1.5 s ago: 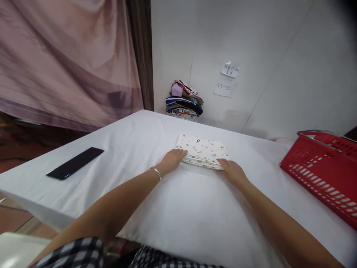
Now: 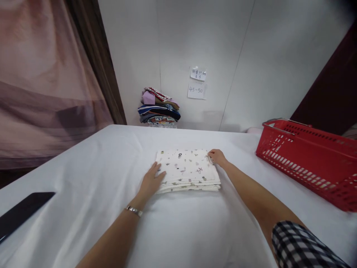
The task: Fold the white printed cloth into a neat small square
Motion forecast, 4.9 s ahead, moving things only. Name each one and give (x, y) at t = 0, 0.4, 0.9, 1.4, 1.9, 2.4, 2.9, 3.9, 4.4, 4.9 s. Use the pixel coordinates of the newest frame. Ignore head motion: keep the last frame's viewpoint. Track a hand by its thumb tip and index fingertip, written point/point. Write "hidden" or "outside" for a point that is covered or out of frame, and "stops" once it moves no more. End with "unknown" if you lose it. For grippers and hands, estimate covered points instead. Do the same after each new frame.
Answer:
left hand: (164, 172)/(162, 165) (170, 172)/(170, 167) (210, 177)/(208, 178) (213, 178)/(213, 182) (215, 179)/(214, 181) (214, 176)/(213, 179) (215, 181)/(216, 181) (154, 186)/(163, 181) (153, 187)/(156, 182) (154, 171)/(152, 175)
right hand: (208, 155)/(208, 156) (212, 162)/(214, 163) (217, 178)/(219, 180) (217, 178)/(219, 180) (217, 181)/(215, 178) (218, 180)/(217, 178) (215, 176)/(217, 179) (214, 182)/(217, 182) (215, 180)/(219, 181) (214, 162)/(216, 166)

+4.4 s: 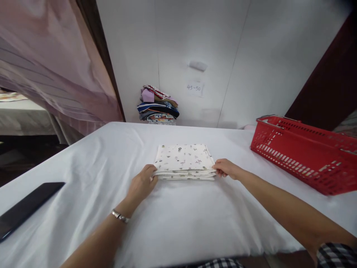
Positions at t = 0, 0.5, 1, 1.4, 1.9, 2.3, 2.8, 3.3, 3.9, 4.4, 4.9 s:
white printed cloth: (184, 161) (184, 161) (183, 162) (184, 162) (184, 161) (185, 161) (185, 161) (185, 162) (192, 161) stops
left hand: (156, 176)/(158, 172) (156, 162)/(154, 166) (161, 155)/(157, 157) (161, 155)/(158, 158) (161, 154)/(158, 163) (163, 156)/(159, 164) (165, 157)/(160, 164) (165, 158)/(158, 165) (171, 160)/(163, 161) (176, 164)/(168, 166) (176, 184)/(168, 181)
right hand: (212, 170)/(215, 171) (211, 155)/(213, 158) (206, 150)/(207, 153) (208, 151)/(209, 155) (205, 157)/(209, 159) (211, 160)/(214, 165) (214, 160)/(217, 166) (214, 166)/(214, 163) (215, 161)/(218, 151) (216, 160)/(214, 154) (202, 177)/(198, 169)

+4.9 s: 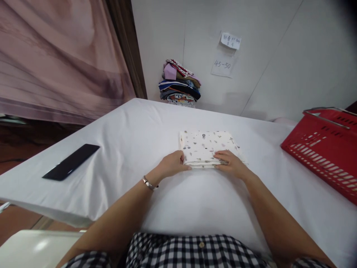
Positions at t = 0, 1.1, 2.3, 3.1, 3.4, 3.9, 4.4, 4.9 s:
left hand: (190, 167)/(182, 163) (188, 166)/(185, 162) (187, 164)/(187, 166) (185, 133)/(181, 136) (185, 130)/(181, 125) (184, 130)/(179, 129) (188, 155)/(181, 147) (189, 154)/(184, 148)
right hand: (217, 166)/(213, 157) (212, 158)/(210, 160) (205, 166)/(200, 165) (200, 167)/(195, 164) (198, 165)/(194, 162) (198, 163)/(192, 160) (198, 164)/(193, 160) (217, 163)/(212, 158)

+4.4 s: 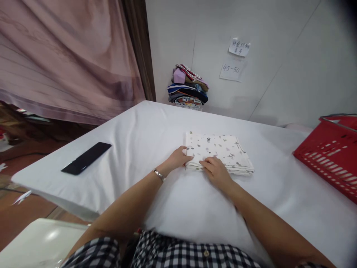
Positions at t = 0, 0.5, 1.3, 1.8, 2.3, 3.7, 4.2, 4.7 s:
left hand: (194, 157)/(188, 149) (195, 157)/(191, 150) (199, 163)/(198, 163) stops
right hand: (204, 167)/(199, 163) (224, 167)/(219, 162) (242, 164)/(237, 163) (245, 168)/(239, 166) (248, 165)/(242, 163) (254, 173)/(247, 165) (253, 169)/(246, 164) (252, 174)/(247, 170)

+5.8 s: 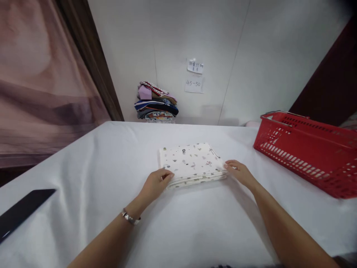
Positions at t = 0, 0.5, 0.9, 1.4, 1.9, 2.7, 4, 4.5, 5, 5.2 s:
white printed cloth: (192, 164) (192, 166) (201, 173) (199, 173) (200, 174) (201, 172) (203, 173) (202, 176) (203, 174) (196, 152)
left hand: (171, 174)/(172, 179) (168, 167)/(161, 158) (174, 167)/(171, 162) (191, 177)/(193, 171) (191, 178)/(194, 171) (192, 178)/(194, 172) (174, 162)/(169, 157) (174, 164)/(169, 156) (178, 162)/(171, 154) (174, 143)/(166, 128)
right hand: (225, 165)/(224, 167) (212, 159)/(213, 153) (219, 152)/(219, 149) (210, 147)/(212, 148) (210, 145)/(213, 147) (219, 151)/(222, 153) (216, 151)/(218, 147) (205, 150)/(196, 146) (212, 145)/(208, 143) (217, 130)/(213, 128)

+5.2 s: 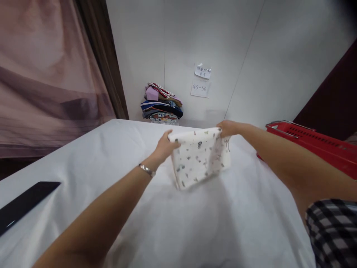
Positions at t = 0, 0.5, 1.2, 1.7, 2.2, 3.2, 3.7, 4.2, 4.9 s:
white printed cloth: (200, 156) (194, 178) (192, 193) (192, 193) (195, 189) (196, 190) (191, 192) (192, 193) (197, 193)
left hand: (179, 145)/(172, 130) (163, 195)/(180, 192) (179, 187)/(179, 179) (179, 176)/(171, 166) (178, 176)/(171, 166) (179, 176)/(172, 166) (165, 169)/(161, 164) (164, 186)/(160, 182) (163, 187)/(160, 182)
right hand: (222, 136)/(218, 134) (226, 177)/(217, 177) (209, 192)/(204, 176) (204, 191)/(201, 175) (217, 161)/(214, 161) (213, 169)/(215, 162) (205, 185)/(205, 172) (190, 186)/(187, 173) (186, 171)/(185, 164)

